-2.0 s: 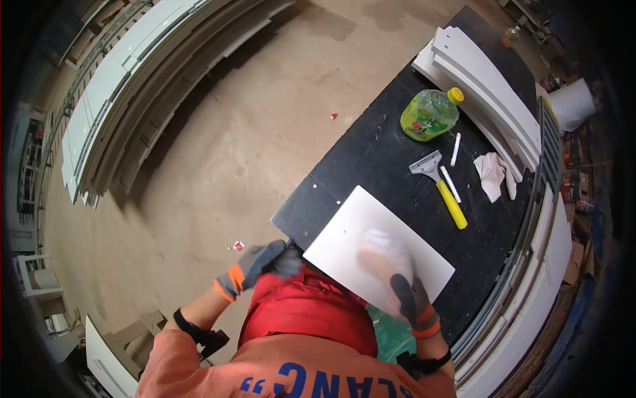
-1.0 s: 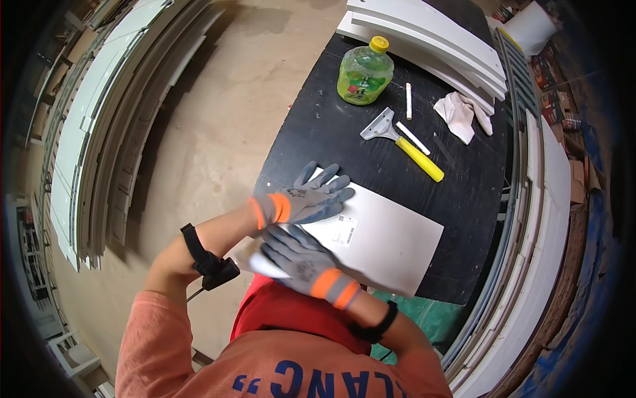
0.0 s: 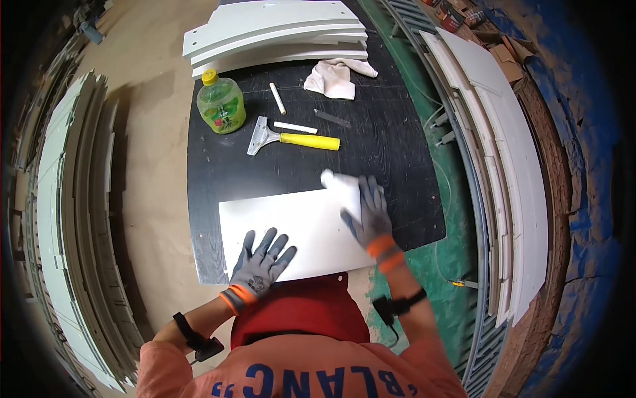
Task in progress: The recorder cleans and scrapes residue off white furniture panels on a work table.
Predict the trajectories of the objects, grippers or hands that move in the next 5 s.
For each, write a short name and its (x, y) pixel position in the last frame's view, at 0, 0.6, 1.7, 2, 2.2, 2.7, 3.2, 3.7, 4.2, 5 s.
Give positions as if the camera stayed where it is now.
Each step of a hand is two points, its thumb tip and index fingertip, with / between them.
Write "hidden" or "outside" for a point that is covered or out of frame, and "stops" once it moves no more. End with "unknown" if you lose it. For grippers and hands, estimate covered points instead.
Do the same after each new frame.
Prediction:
white wiping cloth: (344, 191) (309, 196) (364, 216) (318, 225) (316, 217) (294, 258) (362, 218) (293, 197) (260, 214) (218, 302)
wide white grooved panel: (296, 234) (296, 234) (301, 220) (303, 220) (305, 220) (305, 222) (304, 224) (301, 233) (299, 234) (292, 236)
left hand: (276, 269)/(294, 249) (276, 270)/(286, 253) (264, 196)/(275, 172) (277, 215)/(269, 188) (274, 218)/(267, 188) (272, 215)/(264, 197) (271, 214)/(265, 196) (273, 227)/(268, 201) (248, 217)/(233, 193) (269, 298)/(266, 289)
right hand: (345, 217)/(361, 189) (316, 216)/(322, 186) (355, 240)/(373, 220) (316, 241)/(323, 213) (303, 232)/(322, 204) (314, 267)/(311, 250) (355, 234)/(380, 210) (288, 220)/(308, 189) (258, 232)/(261, 201) (234, 307)/(222, 289)

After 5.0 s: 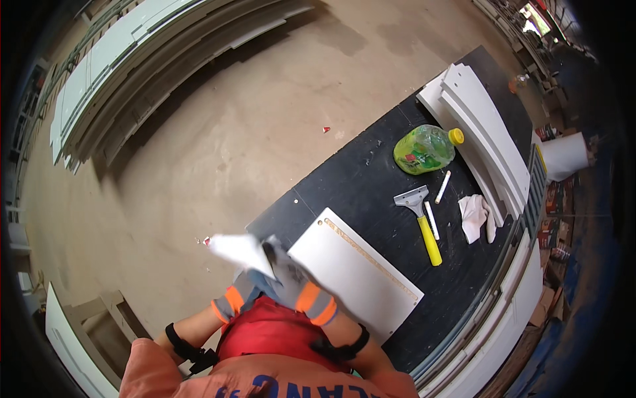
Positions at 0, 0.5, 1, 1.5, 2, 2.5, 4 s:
white wiping cloth: (241, 252) (261, 271) (275, 289) (385, 281) (288, 310) (391, 316) hidden
wide white grooved panel: (348, 277) (348, 274) (348, 272) (339, 267) (344, 285) (340, 276) (494, 115)
left hand: (271, 287)/(276, 278) (251, 260)/(283, 263) (247, 252)/(277, 256) (252, 248)/(284, 264) (279, 316)/(293, 312) (287, 284)/(302, 277) (502, 80)/(499, 88)
right hand: (252, 273)/(255, 246) (277, 286)/(272, 256) (288, 306)/(284, 277) (365, 293)/(392, 280) (294, 324)/(295, 295) (387, 332)/(411, 310) (416, 270)/(406, 255)

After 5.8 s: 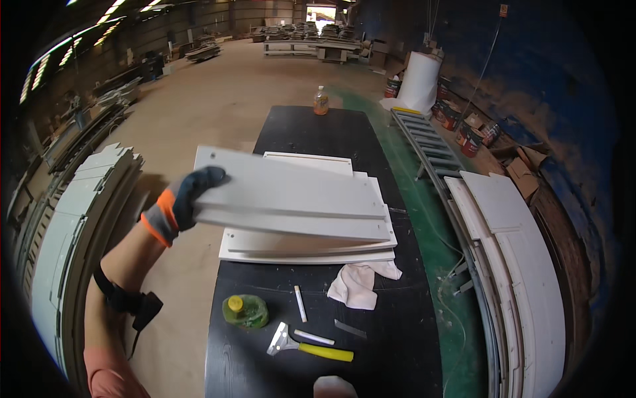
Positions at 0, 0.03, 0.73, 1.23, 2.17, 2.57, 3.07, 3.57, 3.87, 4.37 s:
white wiping cloth: (335, 388) (335, 389) outside hidden hidden hidden hidden hidden hidden hidden
narrow white drilled panel: (290, 185) (291, 180) outside hidden hidden hidden hidden hidden hidden hidden
right hand: (344, 360)/(327, 360) (344, 361)/(327, 361) outside unknown

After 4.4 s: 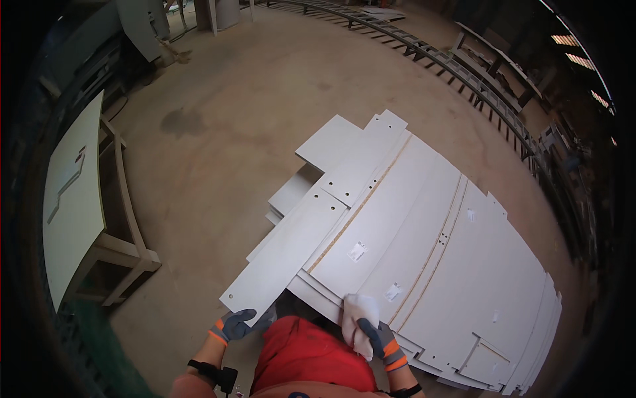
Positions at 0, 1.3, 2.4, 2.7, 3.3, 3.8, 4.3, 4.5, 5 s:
white wiping cloth: (359, 321) (355, 301) (356, 304) (356, 303) (353, 303) (356, 330) outside outside outside
narrow white drilled panel: (285, 254) (308, 229) (308, 229) (308, 229) (308, 229) (308, 229) hidden hidden hidden
narrow white drilled panel: (361, 162) (371, 140) (376, 144) (375, 139) (378, 143) (378, 143) hidden hidden hidden
left hand: (253, 314)/(262, 304) (342, 164)/(341, 151) (369, 165)/(371, 161) (355, 152)/(357, 148) (345, 191)/(349, 174) (330, 185)/(337, 175) unknown
right hand: (361, 322)/(359, 322) (369, 300)/(360, 298) (363, 305)/(362, 305) (343, 312)/(366, 301) (362, 304)/(357, 304) (368, 338)/(363, 327) outside outside outside

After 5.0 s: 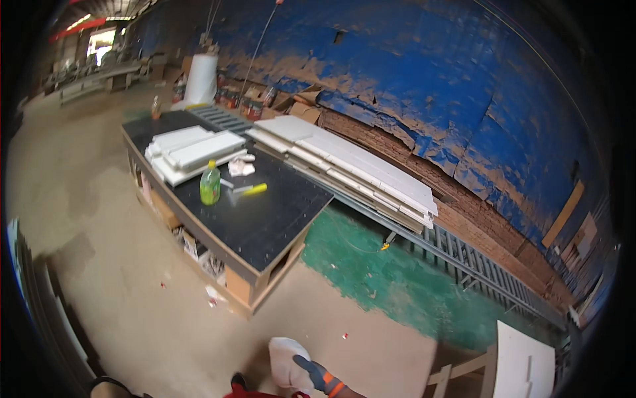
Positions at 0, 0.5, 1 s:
white wiping cloth: (288, 363) (345, 321) (348, 243)
left hand: outside (271, 232)/(269, 218) (253, 202)/(245, 187)
right hand: (304, 354)/(294, 363) (359, 318)/(345, 320) (357, 237)/(346, 241)

